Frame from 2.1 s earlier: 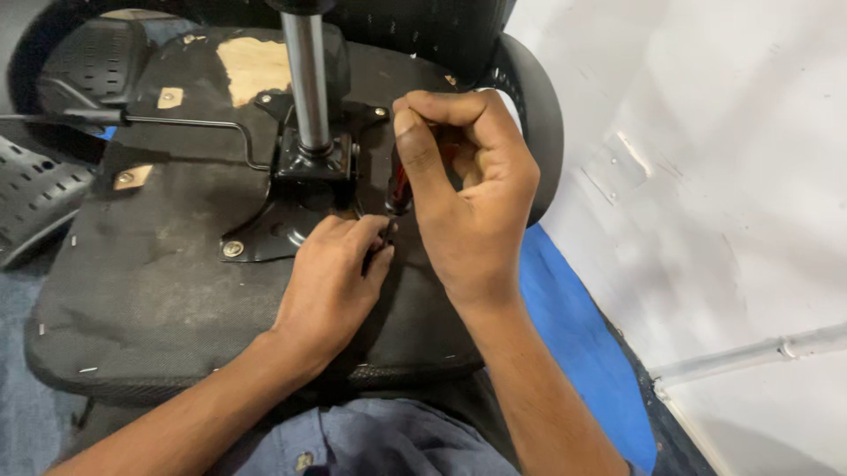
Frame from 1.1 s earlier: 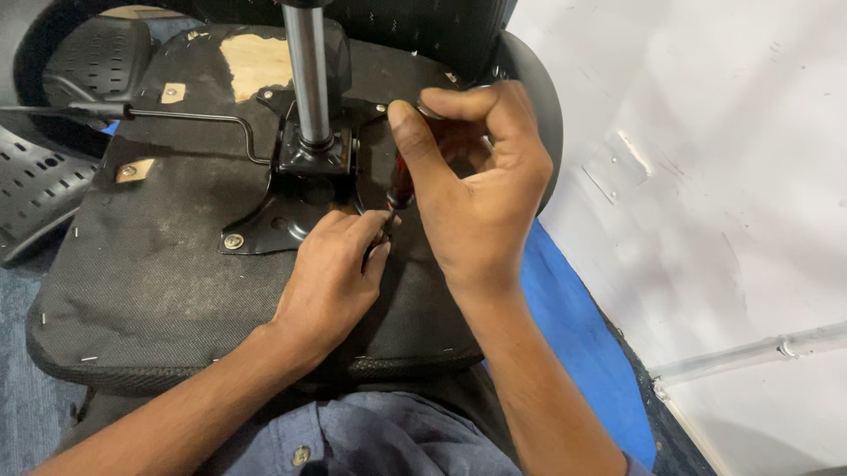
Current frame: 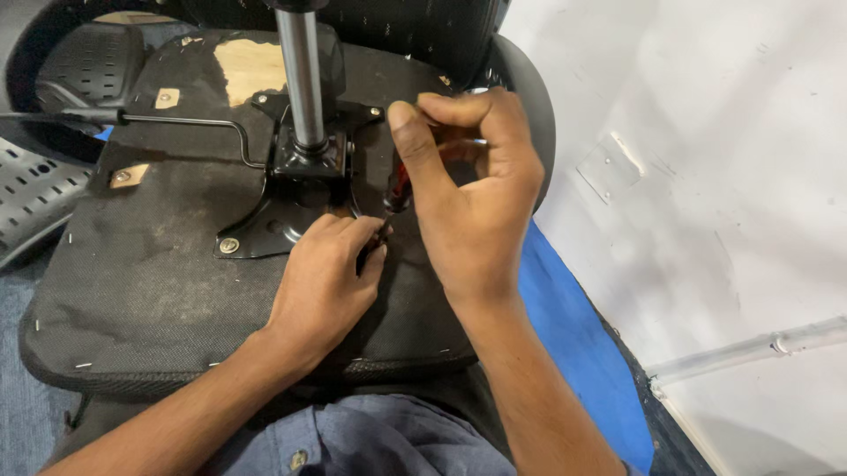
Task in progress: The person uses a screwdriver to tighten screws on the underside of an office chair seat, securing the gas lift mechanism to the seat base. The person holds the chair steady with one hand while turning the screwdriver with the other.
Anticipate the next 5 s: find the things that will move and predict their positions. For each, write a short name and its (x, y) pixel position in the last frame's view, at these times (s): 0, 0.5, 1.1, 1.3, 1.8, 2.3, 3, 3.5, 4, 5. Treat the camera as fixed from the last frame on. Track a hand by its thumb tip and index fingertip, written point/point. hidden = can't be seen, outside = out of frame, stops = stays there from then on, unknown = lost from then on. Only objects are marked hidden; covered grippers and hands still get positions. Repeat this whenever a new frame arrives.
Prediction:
right hand: (395, 108)/(414, 107) (391, 117)/(405, 110) (393, 133)/(398, 116) (396, 119)/(423, 116) (406, 116)/(420, 111) (403, 115)/(422, 100) (416, 107)/(423, 104) (396, 111)/(413, 114) (380, 101)/(399, 112) (383, 108)/(391, 102)

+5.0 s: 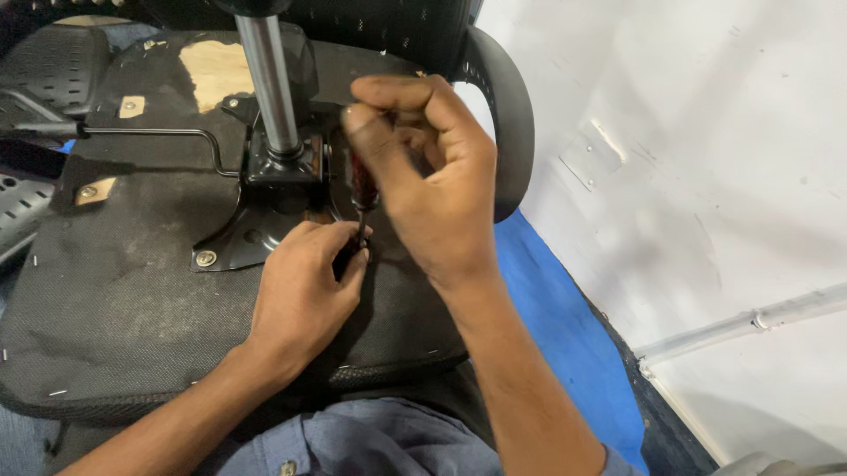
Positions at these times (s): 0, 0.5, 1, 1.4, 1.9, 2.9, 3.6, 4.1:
red and black screwdriver: (361, 175) (357, 175) (353, 173) (361, 170) (379, 169) (373, 178) (368, 169) (364, 179)
right hand: (351, 111)/(360, 105) (345, 111)/(353, 99) (344, 107)/(339, 109) (358, 106)/(362, 98) (385, 99)/(384, 100) (361, 110)/(377, 99) (380, 100)/(375, 101) (343, 114)/(359, 113)

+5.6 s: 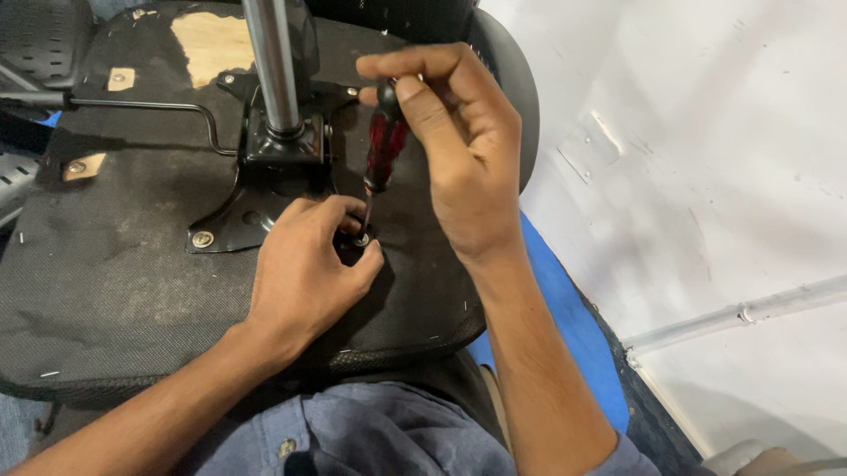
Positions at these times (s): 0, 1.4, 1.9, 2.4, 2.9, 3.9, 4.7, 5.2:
right hand: (396, 76)/(391, 83) (372, 91)/(384, 92) (381, 83)/(381, 83) (392, 102)/(395, 97) (404, 86)/(403, 90) (380, 87)/(392, 84) (393, 90)/(401, 84) (399, 90)/(404, 92)

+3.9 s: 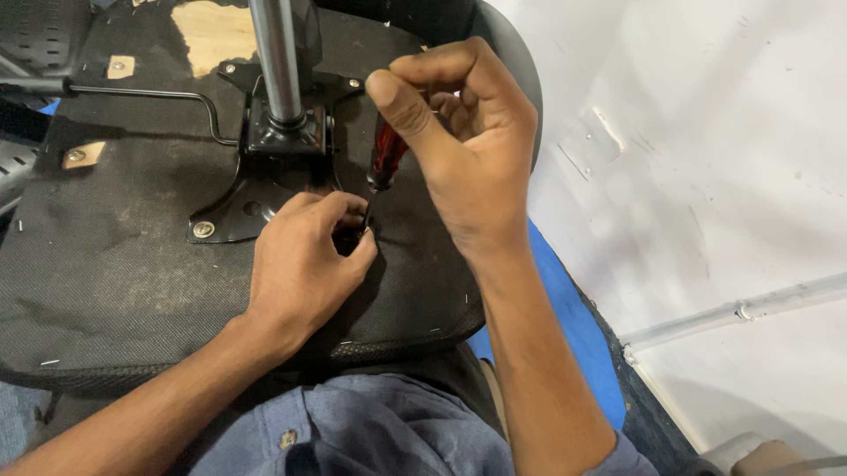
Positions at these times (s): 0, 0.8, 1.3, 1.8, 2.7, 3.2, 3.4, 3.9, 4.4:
red and black screwdriver: (386, 153) (394, 155) (390, 146) (395, 141) (389, 143) (406, 146) (403, 150) (393, 146) (407, 138)
right hand: (383, 77)/(395, 73) (396, 80)/(404, 74) (402, 80)/(407, 82) (414, 76)/(422, 60) (408, 65)/(401, 57) (411, 75)/(422, 73) (408, 82)/(424, 80) (404, 75)/(416, 79) (430, 58)/(438, 50)

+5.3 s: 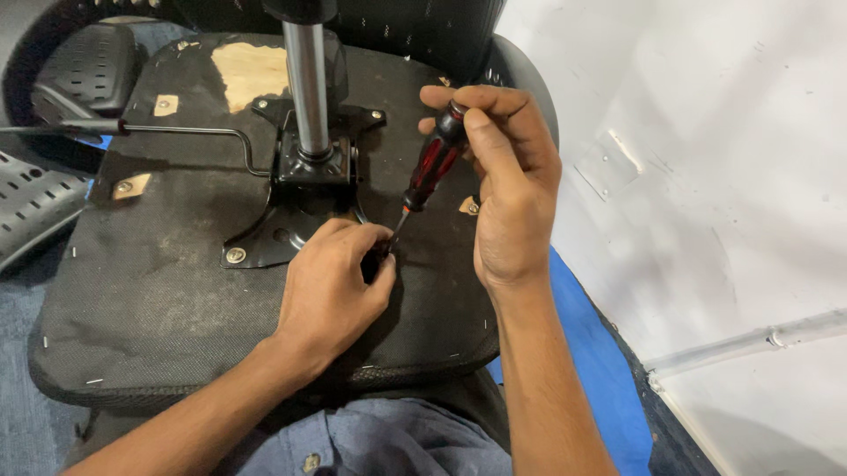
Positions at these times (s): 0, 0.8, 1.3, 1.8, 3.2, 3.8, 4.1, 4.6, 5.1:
red and black screwdriver: (433, 167) (417, 175) (420, 177) (419, 177) (420, 171) (423, 182) (430, 172) (427, 178) (422, 183)
right hand: (472, 119)/(454, 112) (430, 112)/(437, 109) (440, 120)/(445, 111) (452, 125)/(440, 119) (447, 117)/(439, 110) (435, 106)/(451, 104) (464, 106)/(456, 108) (452, 110)/(447, 105) (438, 115)/(443, 106)

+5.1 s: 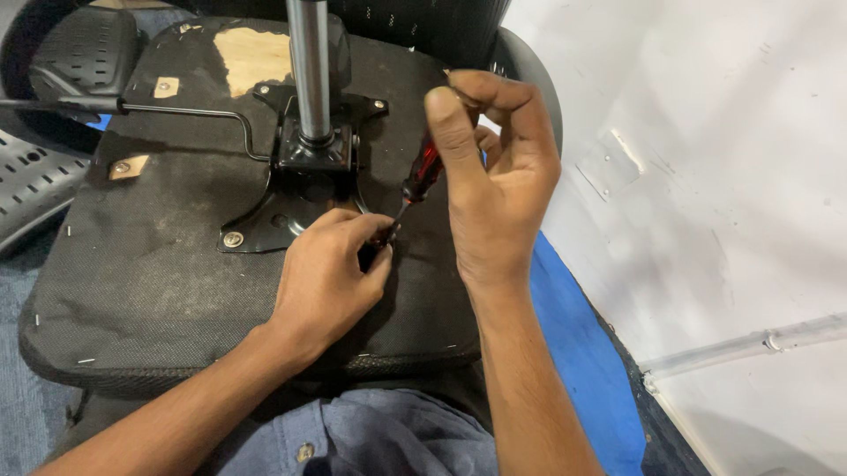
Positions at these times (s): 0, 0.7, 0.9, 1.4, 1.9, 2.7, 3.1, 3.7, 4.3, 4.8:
right hand: (443, 98)/(448, 90) (460, 91)/(454, 89) (436, 92)/(443, 95) (435, 101)/(456, 104) (421, 95)/(439, 81) (433, 96)/(448, 87) (449, 92)/(451, 89) (444, 86)/(458, 91) (433, 95)/(448, 89) (431, 101)/(445, 105)

